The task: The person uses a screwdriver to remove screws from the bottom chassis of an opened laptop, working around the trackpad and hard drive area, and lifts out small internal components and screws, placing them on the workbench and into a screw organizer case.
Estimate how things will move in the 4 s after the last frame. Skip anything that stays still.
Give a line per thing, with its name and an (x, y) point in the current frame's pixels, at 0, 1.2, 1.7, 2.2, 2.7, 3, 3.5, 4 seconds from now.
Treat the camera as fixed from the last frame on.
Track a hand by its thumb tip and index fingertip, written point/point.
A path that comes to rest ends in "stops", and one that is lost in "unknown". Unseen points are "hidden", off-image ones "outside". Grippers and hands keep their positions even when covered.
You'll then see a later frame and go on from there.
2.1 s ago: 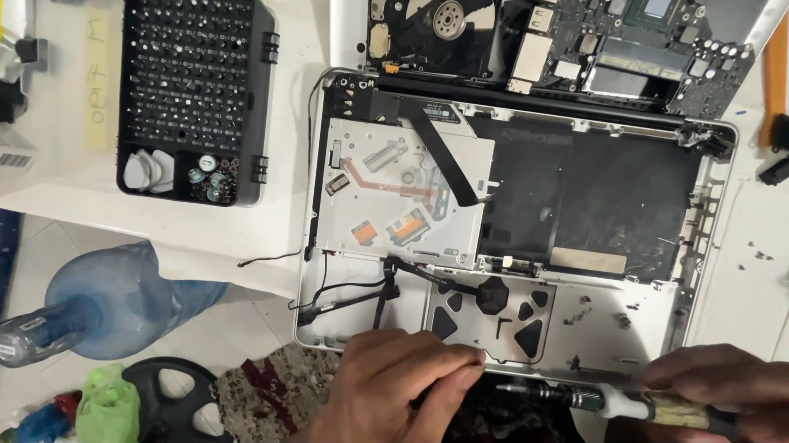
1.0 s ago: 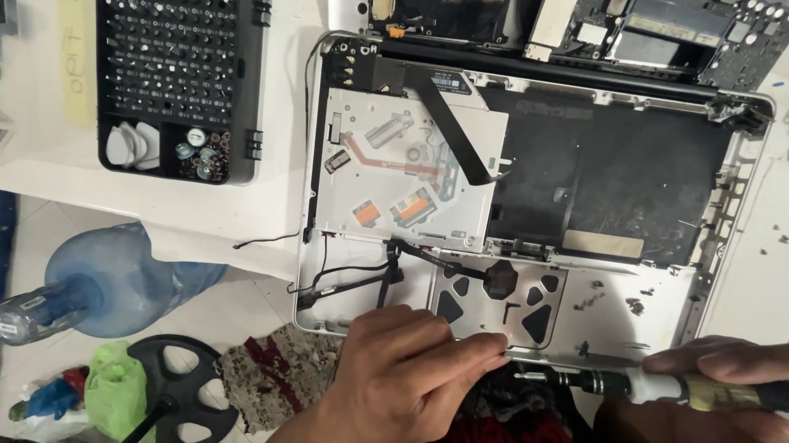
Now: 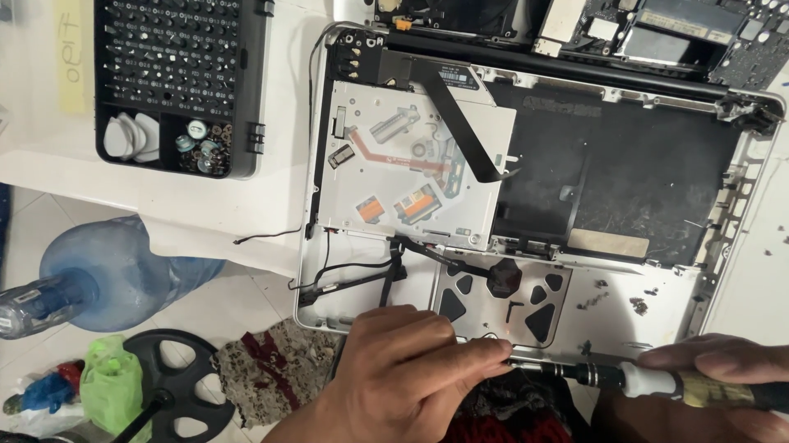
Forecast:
precision screwdriver with white and black handle: (676, 385) (679, 375) (695, 375) (701, 215) outside (615, 10) (545, 27) (492, 25)
small dark screw: (509, 361) (513, 371) (507, 381) (506, 199) (506, 72) hidden hidden hidden
left hand: (506, 356)/(501, 348) (522, 368)/(502, 366) (518, 389)/(496, 371) (432, 306)/(394, 237) (442, 180)/(396, 74) (453, 179)/(395, 83) (433, 138)/(388, 77) (447, 158)/(391, 81)
right hand: (727, 399)/(692, 364) (724, 380)/(685, 341) (756, 401)/(715, 351) unknown

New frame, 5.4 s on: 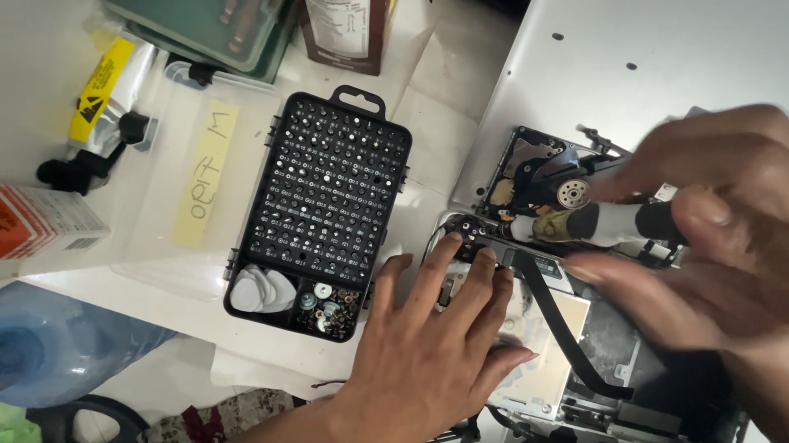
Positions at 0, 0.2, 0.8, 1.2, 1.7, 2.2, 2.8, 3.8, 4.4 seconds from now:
precision screwdriver with white and black handle: (582, 224) (582, 233) (581, 226) (582, 223) (575, 233) (575, 229) (580, 231) (582, 229) (579, 244)
right hand: (562, 257)/(698, 198) (562, 257)/(698, 227) (567, 243)/(693, 205) (574, 254)/(670, 204) (548, 271)/(669, 223) (579, 273)/(673, 215) (549, 267)/(678, 230) (562, 240)/(669, 197) (580, 229)/(700, 229)

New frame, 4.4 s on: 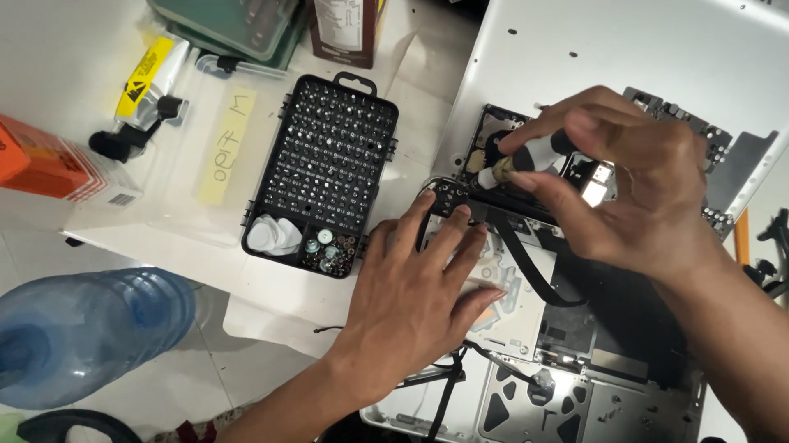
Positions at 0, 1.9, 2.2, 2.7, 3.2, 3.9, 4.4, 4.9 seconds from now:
precision screwdriver with white and black handle: (520, 161) outside outside outside outside outside outside outside
small dark screw: hidden (564, 412) (564, 412) hidden hidden outside outside outside
left hand: (502, 292)/(480, 231) (550, 393)/(551, 376) (580, 429)/(569, 433) outside/(589, 420) outside outside (574, 437)/outside outside
right hand: (525, 157)/(592, 127) outside outside outside outside outside outside outside

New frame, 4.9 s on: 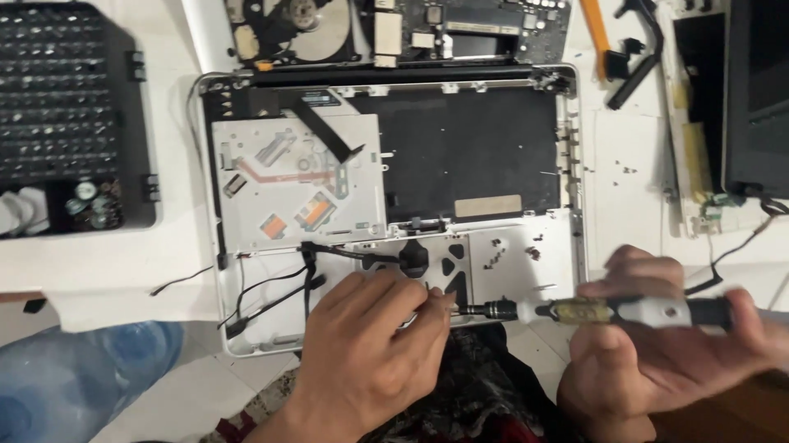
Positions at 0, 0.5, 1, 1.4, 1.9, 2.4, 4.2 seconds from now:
precision screwdriver with white and black handle: (592, 311) (576, 279) (592, 291) (594, 305) (601, 314) (588, 309) (516, 57)
small dark screw: (449, 308) (452, 285) (458, 291) (458, 299) (464, 311) (452, 303) hidden
left hand: (446, 292)/(431, 318) (448, 268)/(435, 299) (456, 272)/(440, 308) (458, 283)/(433, 327) (470, 296)/(437, 339) (450, 293)/(440, 321) (299, 275)/(290, 211)
right hand: (613, 318)/(723, 311) (584, 287)/(649, 286) (598, 293)/(704, 270) (604, 307)/(696, 297) (612, 323)/(690, 305) (592, 318)/(690, 305) (542, 83)/(495, 72)

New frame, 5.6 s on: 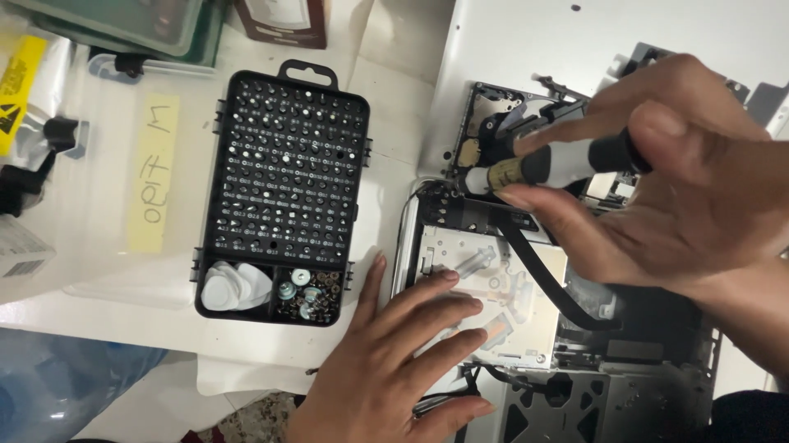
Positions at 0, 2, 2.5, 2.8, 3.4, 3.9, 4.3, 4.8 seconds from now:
precision screwdriver with white and black handle: (542, 167) hidden (595, 202) (547, 172) (503, 184) (504, 146) (499, 145) (517, 170)
left hand: (492, 405)/(487, 341) (446, 349)/(470, 304) (442, 350)/(463, 317) (469, 379)/(456, 312) (486, 387)/(469, 316) (490, 383)/(474, 314) stops

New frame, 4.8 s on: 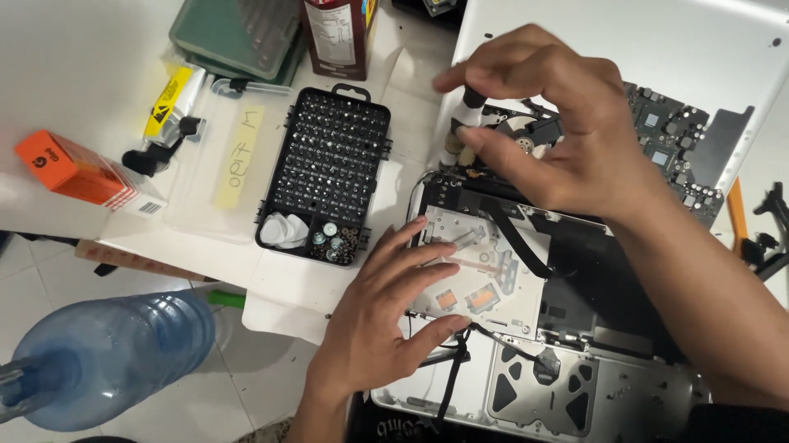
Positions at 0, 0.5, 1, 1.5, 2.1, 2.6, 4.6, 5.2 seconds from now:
precision screwdriver with white and black handle: (461, 128) (461, 138) (442, 133) (460, 121) (456, 123) (462, 170) (721, 344) (665, 389)
left hand: (465, 322)/(457, 272) (470, 328)/(461, 278) (468, 324)/(458, 274) (466, 324)/(458, 274) (467, 328)/(459, 279) (470, 339)/(465, 297) (531, 348)/(526, 307) (540, 396)/(542, 375)
right hand: (460, 131)/(486, 93) (447, 160)/(476, 122) (431, 146)/(454, 110) (445, 134)/(491, 93) (440, 126)/(497, 100) (442, 176)/(468, 127) outside/(764, 311) (662, 407)/(657, 367)

